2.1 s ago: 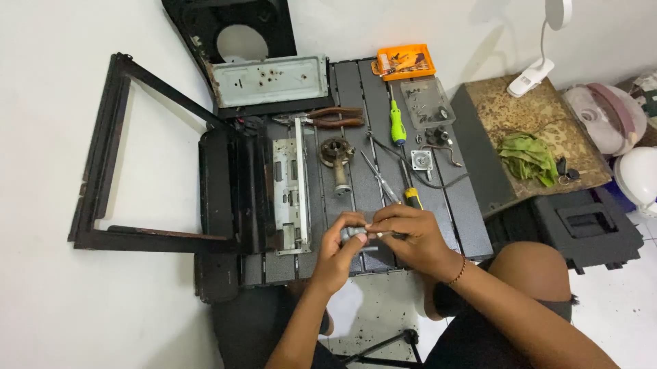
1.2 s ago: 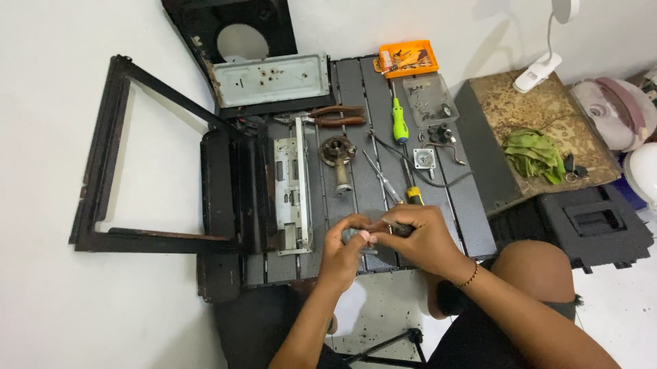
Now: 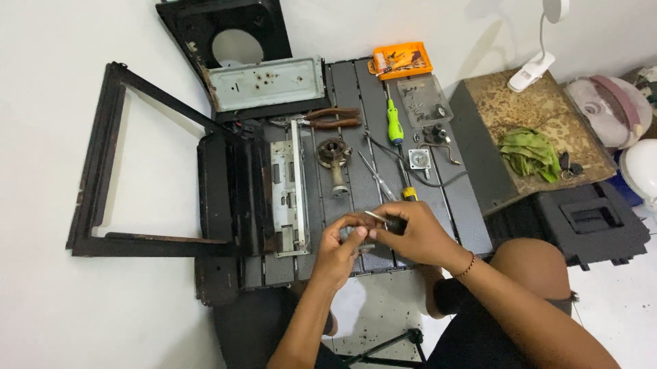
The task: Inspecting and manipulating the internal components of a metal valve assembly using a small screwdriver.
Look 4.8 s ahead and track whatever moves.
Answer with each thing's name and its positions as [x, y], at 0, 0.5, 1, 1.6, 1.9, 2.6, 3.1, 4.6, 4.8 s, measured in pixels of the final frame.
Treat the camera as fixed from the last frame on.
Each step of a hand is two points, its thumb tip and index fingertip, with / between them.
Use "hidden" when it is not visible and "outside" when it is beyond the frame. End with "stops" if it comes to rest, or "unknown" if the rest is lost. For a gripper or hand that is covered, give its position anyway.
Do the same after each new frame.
grey metal valve assembly: [355, 239] [350, 241] [351, 242] [350, 239] [351, 239] [354, 236] [344, 231] [353, 238] [355, 238]
small black-handled screwdriver: [388, 222] [377, 233] [381, 231] [380, 232] [381, 234] [382, 232] [387, 226] [357, 207] [357, 207]
left hand: [367, 230]/[367, 230] [353, 227]/[356, 227] [358, 231]/[359, 230] [360, 232]/[362, 230] [366, 235]/[363, 230] [369, 232]/[363, 229] [357, 223]/[355, 222] [349, 230]/[359, 219] [357, 234]/[362, 222]
right hand: [370, 233]/[369, 229] [385, 233]/[377, 229] [396, 234]/[382, 232] [387, 236]/[380, 233] [393, 237]/[382, 234] [395, 234]/[383, 235] [387, 227]/[376, 218] [371, 229]/[363, 222] [371, 228]/[364, 225]

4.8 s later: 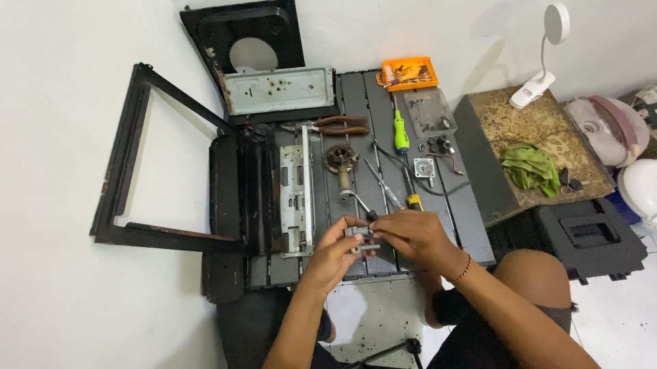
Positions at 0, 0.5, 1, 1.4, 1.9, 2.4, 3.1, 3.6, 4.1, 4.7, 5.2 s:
grey metal valve assembly: [360, 241] [373, 229] [349, 236] [351, 248] [355, 250] [362, 253] [369, 254] [362, 257] [359, 256] stops
left hand: [362, 237]/[367, 226] [360, 214]/[376, 216] [315, 222]/[356, 228] [321, 234]/[355, 245] [331, 230]/[356, 248] [347, 248]/[357, 253] [370, 256]/[368, 257] [358, 254]/[362, 253] [347, 247]/[357, 250] [348, 240]/[357, 252] [353, 236]/[356, 235]
right hand: [376, 232]/[370, 229] [384, 223]/[383, 220] [367, 227]/[364, 225] [365, 237]/[362, 241] [369, 246]/[365, 243] [364, 254]/[366, 252] [372, 257]/[376, 257] [370, 253]/[366, 249] [371, 258]/[366, 247] [366, 253]/[364, 250] [381, 247]/[368, 249]

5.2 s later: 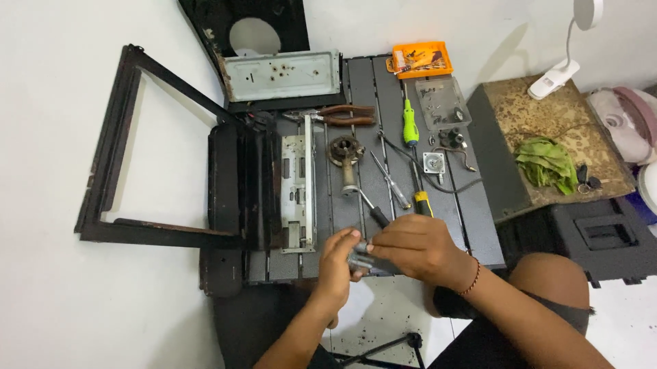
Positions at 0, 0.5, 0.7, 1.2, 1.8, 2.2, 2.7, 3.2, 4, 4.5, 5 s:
grey metal valve assembly: [359, 257] [357, 255] [355, 254] [355, 255] [361, 252] [369, 258] [381, 260] [369, 256] [353, 255] [361, 255] [359, 255]
left hand: [357, 234]/[359, 233] [362, 231]/[362, 245] [360, 230]/[362, 242] [358, 233]/[354, 245] [354, 234]/[359, 247] [363, 252]/[367, 257] [376, 259]/[380, 258] [364, 248]/[372, 249] [358, 238]/[366, 245] [355, 236]/[364, 243] [351, 232]/[365, 239]
right hand: [385, 251]/[371, 251] [372, 253]/[369, 247] [370, 253]/[369, 241] [368, 250]/[366, 247] [368, 240]/[367, 248] [372, 259]/[376, 260] [383, 260]/[386, 260] [370, 247]/[375, 254] [364, 245]/[368, 244] [369, 258]/[369, 247] [376, 254]/[372, 239]

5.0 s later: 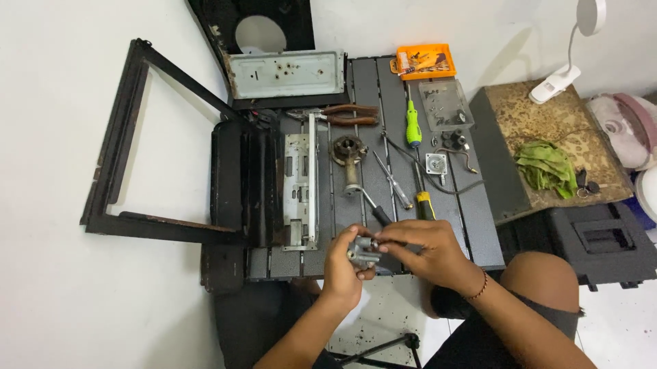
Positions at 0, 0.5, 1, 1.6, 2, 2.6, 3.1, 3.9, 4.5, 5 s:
grey metal valve assembly: [362, 252] [362, 254] [359, 247] [359, 247] [358, 245] [359, 247] [361, 246] [381, 247] [379, 239] [375, 232]
left hand: [354, 230]/[368, 236] [357, 237]/[372, 245] [346, 215]/[376, 245] [347, 214]/[376, 253] [347, 215]/[375, 248] [347, 220]/[367, 245] [352, 243]/[358, 251] [389, 265]/[378, 243] [384, 256]/[379, 240] [375, 244]/[373, 243]
right hand: [381, 251]/[376, 236] [397, 247]/[385, 249] [395, 243]/[387, 237] [385, 249]/[383, 234] [382, 252]/[370, 225] [377, 243]/[370, 224] [369, 250]/[376, 214] [387, 241]/[383, 210] [387, 246]/[379, 218] [379, 246]/[371, 221]

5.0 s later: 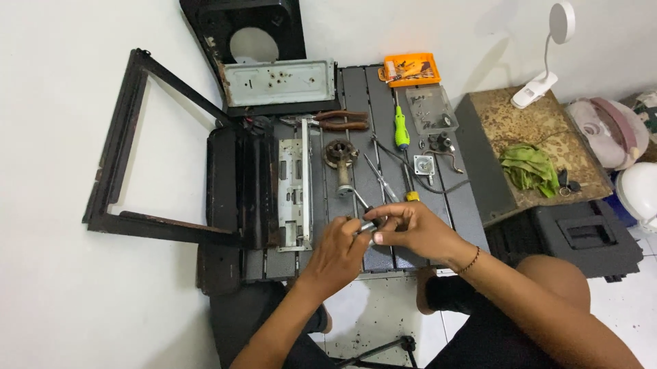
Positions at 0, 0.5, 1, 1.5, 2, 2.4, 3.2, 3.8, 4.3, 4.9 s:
grey metal valve assembly: [368, 230] [364, 235] [355, 245] [355, 244] [361, 248] [360, 246] [362, 241] [346, 241] [345, 247] [345, 249]
left hand: [368, 242]/[366, 241] [370, 241]/[365, 237] [358, 247]/[360, 240] [362, 245]/[362, 241] [361, 239]/[364, 238] [351, 241]/[361, 234] [355, 248]/[365, 231] [334, 224]/[360, 239] [337, 226]/[364, 251] [339, 230]/[360, 254]
right hand: [372, 243]/[363, 219] [372, 239]/[372, 214] [364, 247]/[366, 228] [368, 249]/[367, 228] [372, 243]/[372, 237] [372, 236]/[369, 234] [382, 230]/[376, 228] [374, 240]/[373, 230] [372, 252]/[371, 244] [381, 252]/[368, 252]

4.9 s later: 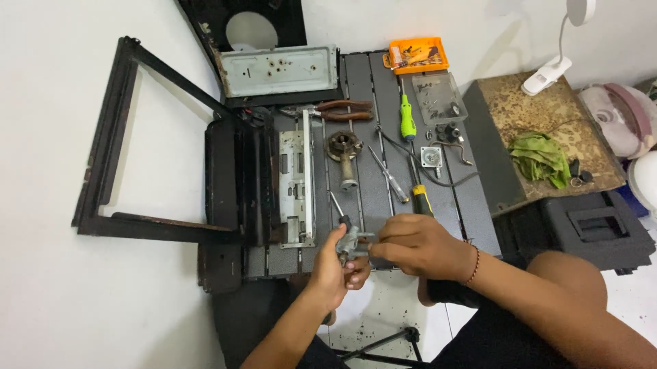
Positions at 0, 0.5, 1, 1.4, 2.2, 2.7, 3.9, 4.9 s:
grey metal valve assembly: [350, 245] [347, 250] [344, 248] [333, 242] [337, 242] [340, 242] [345, 246] [347, 241]
left hand: [344, 225]/[365, 251] [337, 232]/[353, 238] [332, 229]/[354, 239] [320, 225]/[344, 234] [325, 224]/[349, 239] [331, 223]/[350, 244] [338, 224]/[360, 252] [337, 225]/[362, 246]
right hand: [388, 251]/[374, 250] [368, 244]/[378, 245] [368, 247]/[375, 233] [364, 249]/[363, 236] [368, 249]/[368, 233] [369, 248]/[375, 230] [371, 259]/[371, 256] [393, 259]/[376, 244]

